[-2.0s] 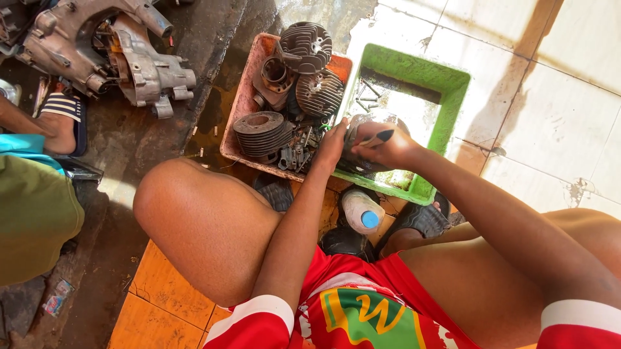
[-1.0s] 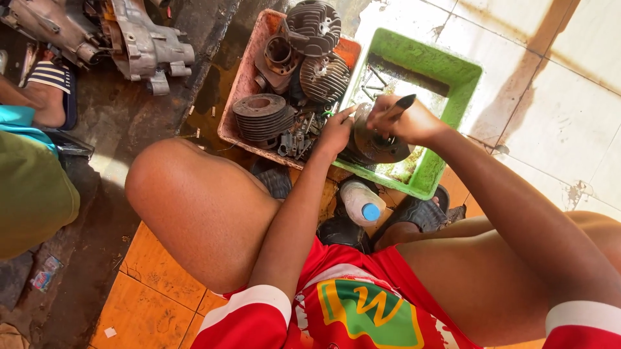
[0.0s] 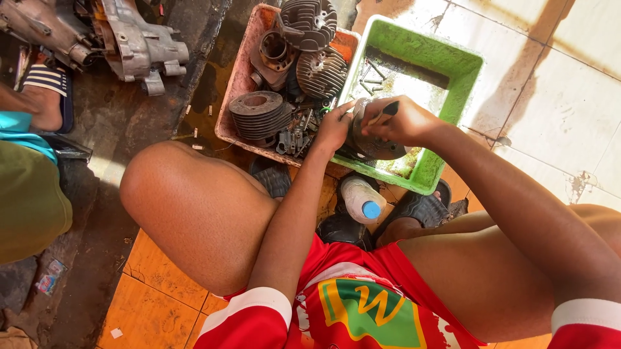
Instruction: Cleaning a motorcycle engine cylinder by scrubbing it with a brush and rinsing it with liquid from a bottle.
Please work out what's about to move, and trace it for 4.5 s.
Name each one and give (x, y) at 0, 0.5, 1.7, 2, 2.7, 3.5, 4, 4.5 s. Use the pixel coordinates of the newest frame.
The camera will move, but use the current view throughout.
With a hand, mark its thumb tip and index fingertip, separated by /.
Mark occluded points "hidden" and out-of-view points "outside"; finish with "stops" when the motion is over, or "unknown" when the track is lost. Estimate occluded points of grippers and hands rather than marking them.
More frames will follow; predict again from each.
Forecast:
black-tipped wooden paintbrush: (380, 117) (381, 122) (393, 102) (387, 110) (449, 101) (443, 96) (435, 103) (413, 139)
left hand: (349, 115)/(353, 102) (347, 112)/(355, 98) (345, 113)/(351, 100) (346, 116)/(352, 102) (360, 117)/(350, 104) (362, 116)/(350, 106) (359, 110)/(350, 104) (366, 119)/(352, 107)
right hand: (369, 131)/(368, 131) (362, 143)/(373, 142) (376, 108)/(377, 102) (367, 120)/(373, 113) (441, 107)/(438, 96) (428, 99)/(429, 98) (428, 112)/(426, 110) (404, 152)/(402, 148)

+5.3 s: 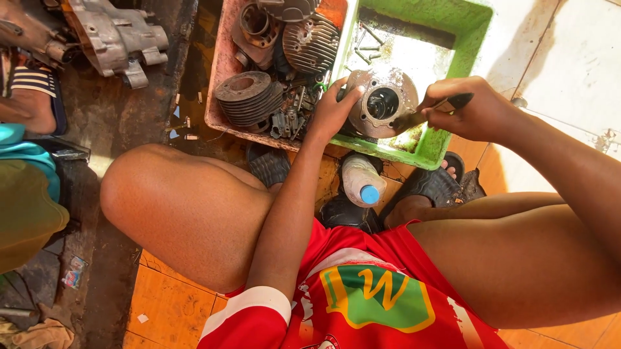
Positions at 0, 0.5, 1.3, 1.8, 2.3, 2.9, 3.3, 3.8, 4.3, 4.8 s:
black-tipped wooden paintbrush: (433, 111) (443, 83) (426, 79) (436, 55) (437, 82) (429, 50) (443, 49) (401, 79) (394, 67) (392, 75)
left hand: (358, 93)/(345, 81) (359, 95)/(348, 82) (362, 95)/(349, 83) (362, 96)/(348, 82) (363, 92)/(348, 82) (360, 93)/(349, 83) (358, 90)/(348, 84) (347, 94)/(347, 81) stops
right hand: (428, 121)/(424, 117) (436, 84)/(439, 84) (436, 90)/(419, 83) (433, 59)/(426, 51) (431, 102)/(435, 105) (419, 54)/(414, 49) (434, 55)/(438, 48) (386, 98)/(382, 93) (389, 74)/(378, 70) (385, 80)/(381, 76)

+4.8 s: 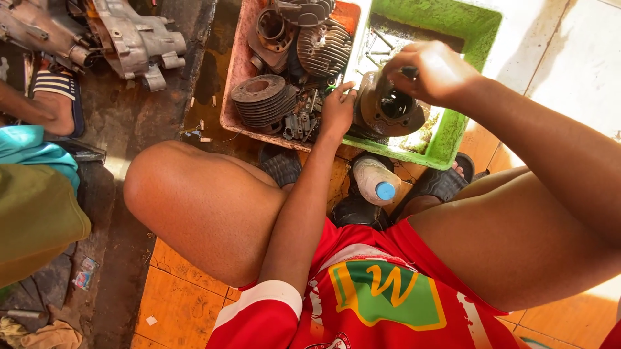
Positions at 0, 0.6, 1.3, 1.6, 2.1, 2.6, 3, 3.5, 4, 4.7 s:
black-tipped wooden paintbrush: (402, 75) (397, 102) (350, 99) (350, 97) (343, 95) (344, 101) (345, 92) (348, 74) (366, 51) (370, 50)
plastic bottle with blue cap: (375, 179) (375, 179) (375, 179) (375, 179) (375, 179) (375, 179) (375, 179) (375, 179) (375, 179) (389, 177)
wet metal engine cylinder with flat round face: (390, 105) (389, 107) (402, 105) (401, 115) (396, 114) (399, 115) (400, 114) (403, 111) (399, 115) (399, 115)
left hand: (352, 95)/(353, 84) (348, 94)/(350, 85) (349, 92)/(345, 86) (342, 97)/(344, 91) (346, 99)/(350, 95) (346, 87)/(357, 99) (343, 99)/(346, 98) (340, 94)/(349, 93) (347, 109)/(338, 94) (381, 192)/(386, 151)
right hand: (395, 80)/(391, 76) (395, 120)/(383, 119) (340, 113)/(353, 110) (349, 118)/(366, 117) (342, 106)/(348, 97) (345, 117)/(349, 120) (341, 102)/(344, 94) (351, 86)/(357, 86) (358, 54)/(368, 60) (360, 59)/(369, 63)

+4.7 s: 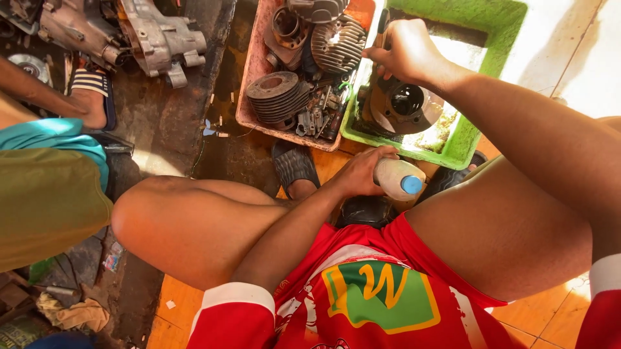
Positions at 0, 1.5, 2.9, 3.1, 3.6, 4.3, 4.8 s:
black-tipped wooden paintbrush: (378, 47) (410, 22) (388, 66) (384, 71) (361, 108) (357, 98) (358, 87)
plastic bottle with blue cap: (396, 177) (339, 91) (257, 109) (258, 108) (253, 101) (253, 104) (253, 110)
left hand: (389, 193)/(394, 151) (347, 90)/(344, 57) (301, 142)/(290, 112) (303, 139)/(290, 109) (297, 135)/(291, 106) (298, 138)/(291, 109) (296, 139)/(289, 111)
right hand: (368, 55)/(377, 59) (394, 38)/(396, 40) (373, 75)/(380, 73) (375, 79)/(374, 75) (356, 118)/(353, 117) (356, 106)/(352, 104) (356, 97)/(359, 95)

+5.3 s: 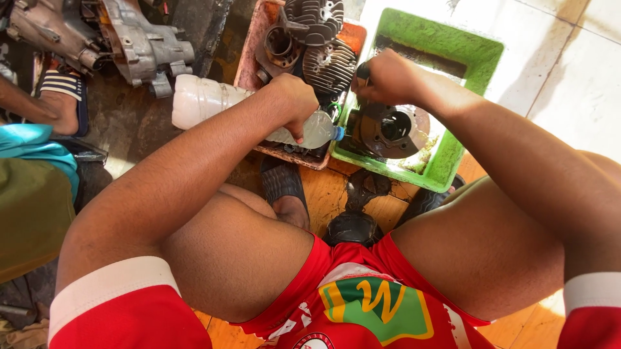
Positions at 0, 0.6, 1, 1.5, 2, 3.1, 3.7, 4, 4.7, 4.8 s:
black-tipped wooden paintbrush: (362, 80) (356, 89) (368, 77) (394, 101) (396, 96) (391, 110) (399, 118) (399, 121) (398, 112) (397, 120)
plastic bottle with blue cap: (256, 114) (258, 113) (269, 124) (344, 171) (364, 203) stops
wet metal engine cylinder with flat round face: (392, 127) (392, 127) (392, 127) (392, 127) (392, 127) (381, 137) stops
left hand: (297, 144)/(295, 118) (297, 143)/(294, 119) (298, 148)/(293, 116) (332, 186)/(334, 164) (352, 207)/(369, 189) (352, 150)/(354, 113) (350, 145)/(372, 104) (350, 130)/(366, 108) (350, 133)/(360, 110) (351, 139)/(372, 100)
right hand: (353, 94)/(367, 93) (346, 99)/(349, 97) (367, 87)/(372, 81) (393, 111)/(382, 114) (385, 104)/(383, 103) (379, 119)/(374, 111) (388, 131)/(382, 125) (387, 126)/(381, 127) (386, 116)/(379, 112) (387, 133)/(384, 138)

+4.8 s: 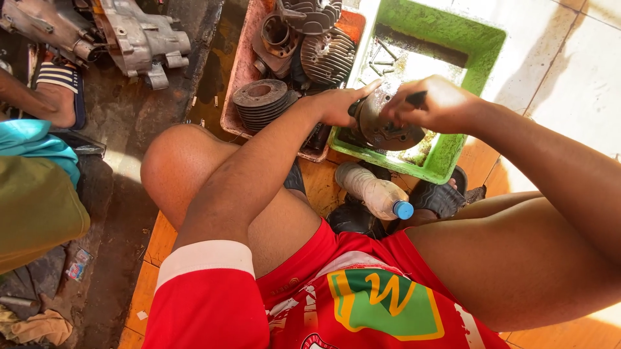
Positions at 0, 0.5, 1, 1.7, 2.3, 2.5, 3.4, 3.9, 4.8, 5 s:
black-tipped wooden paintbrush: (408, 103) (411, 89) (442, 103) (442, 116) (435, 116) (434, 118) (406, 114) (421, 118) (410, 110) (418, 101)
left hand: (358, 125)/(380, 83) (359, 139)/(370, 94) (351, 140)/(378, 79) (352, 142)/(377, 81) (360, 137)/(374, 86) (361, 136)/(381, 83) (359, 139)/(376, 84) (359, 135)/(376, 82) (363, 140)/(367, 92) (361, 140)/(368, 90)
right hand: (397, 117)/(394, 122) (401, 96)/(397, 90) (442, 115)/(434, 109) (437, 122)/(435, 123) (432, 122)/(427, 121) (427, 123)/(421, 124) (391, 116)/(385, 114) (420, 123)/(413, 121) (405, 111)/(401, 107) (411, 100)/(411, 101)

